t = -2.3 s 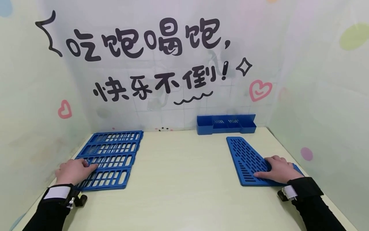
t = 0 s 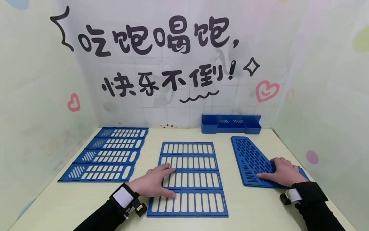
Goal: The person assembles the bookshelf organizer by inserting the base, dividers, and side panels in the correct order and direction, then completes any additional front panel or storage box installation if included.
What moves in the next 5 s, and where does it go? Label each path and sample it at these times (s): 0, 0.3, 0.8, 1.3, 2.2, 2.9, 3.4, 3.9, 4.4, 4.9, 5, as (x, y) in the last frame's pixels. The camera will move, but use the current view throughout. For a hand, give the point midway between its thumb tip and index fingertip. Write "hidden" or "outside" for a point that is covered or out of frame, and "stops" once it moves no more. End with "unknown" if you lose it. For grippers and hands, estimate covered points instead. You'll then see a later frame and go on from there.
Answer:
blue L-shaped perforated divider: (258, 164) (259, 163) (261, 161) (239, 129) (229, 125) (229, 126) (226, 125) (227, 124) (221, 127) stops
right hand: (260, 168) (262, 167) (265, 164) (244, 136) (235, 130) (236, 133) (233, 127) (233, 126) (226, 131) (226, 130) (226, 128)

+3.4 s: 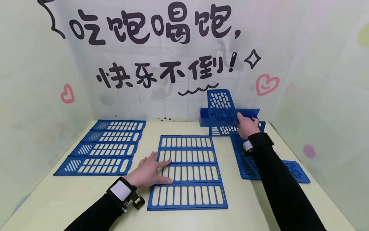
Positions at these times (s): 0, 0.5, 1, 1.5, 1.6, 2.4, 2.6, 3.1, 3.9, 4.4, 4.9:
blue L-shaped perforated divider: (225, 119) (226, 118) (220, 121) (219, 120) (220, 119) (220, 120) (219, 122) (217, 121) stops
left hand: (167, 171) (167, 170) (167, 171) (167, 171) (167, 171) (166, 172) (166, 172) (165, 172) (162, 165) (160, 162) (160, 165)
right hand: (232, 122) (232, 121) (225, 126) (225, 124) (225, 122) (224, 127) (224, 127) (220, 125) (223, 127) stops

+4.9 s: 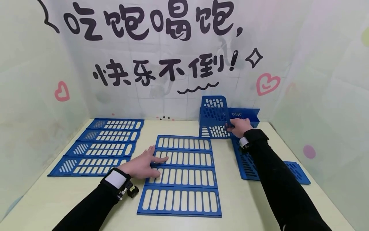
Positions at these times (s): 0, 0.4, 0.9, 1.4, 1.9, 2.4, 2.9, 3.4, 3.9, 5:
blue L-shaped perforated divider: (216, 123) (218, 124) (215, 123) (214, 123) (212, 122) (211, 121) (227, 124) (223, 124) (208, 124) (173, 122)
left hand: (158, 166) (159, 166) (172, 158) (182, 162) unknown
right hand: (223, 129) (224, 128) (219, 130) (219, 130) (218, 130) (215, 129) (226, 129) (223, 131) (211, 134) (179, 125)

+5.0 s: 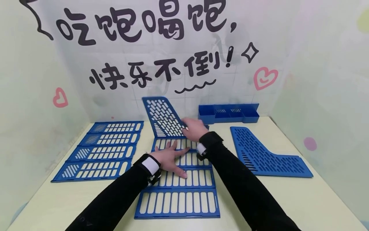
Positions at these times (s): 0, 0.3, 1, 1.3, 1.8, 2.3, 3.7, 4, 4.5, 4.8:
blue slotted base panel: (180, 169) (183, 165) (189, 164) stops
blue L-shaped perforated divider: (256, 155) (256, 155) (257, 154) (256, 154) (257, 152) (237, 124) (230, 132) (220, 132) (218, 125) (217, 126)
left hand: (183, 160) (186, 157) (168, 161) (169, 165) (172, 174) stops
right hand: (177, 124) (207, 118) (250, 147) (251, 153) (253, 151) (241, 121) (234, 137) (224, 136) (223, 129) (222, 129)

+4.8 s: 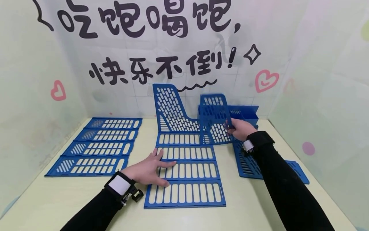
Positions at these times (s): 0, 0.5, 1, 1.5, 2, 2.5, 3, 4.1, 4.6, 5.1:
blue L-shaped perforated divider: (217, 126) (200, 132) (192, 132) (194, 127) (186, 129) (172, 128) (172, 127) stops
left hand: (168, 173) (169, 172) (168, 171) (158, 163) (157, 165) (155, 164) (155, 163) (152, 154) (157, 161) (158, 166)
right hand: (221, 130) (205, 138) (200, 137) (204, 137) (198, 134) (183, 135) (183, 132) (196, 135) (235, 138) (253, 157)

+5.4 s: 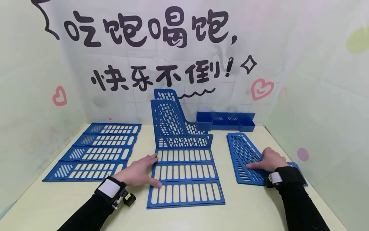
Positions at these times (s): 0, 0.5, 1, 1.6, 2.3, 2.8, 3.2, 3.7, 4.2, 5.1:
blue L-shaped perforated divider: (251, 160) (240, 141) (234, 144) (236, 145) (216, 149) (183, 151) (169, 152) (169, 147) stops
right hand: (251, 161) (238, 141) (234, 145) (236, 155) (219, 156) (190, 156) (178, 156) (180, 150) (241, 150) (251, 163)

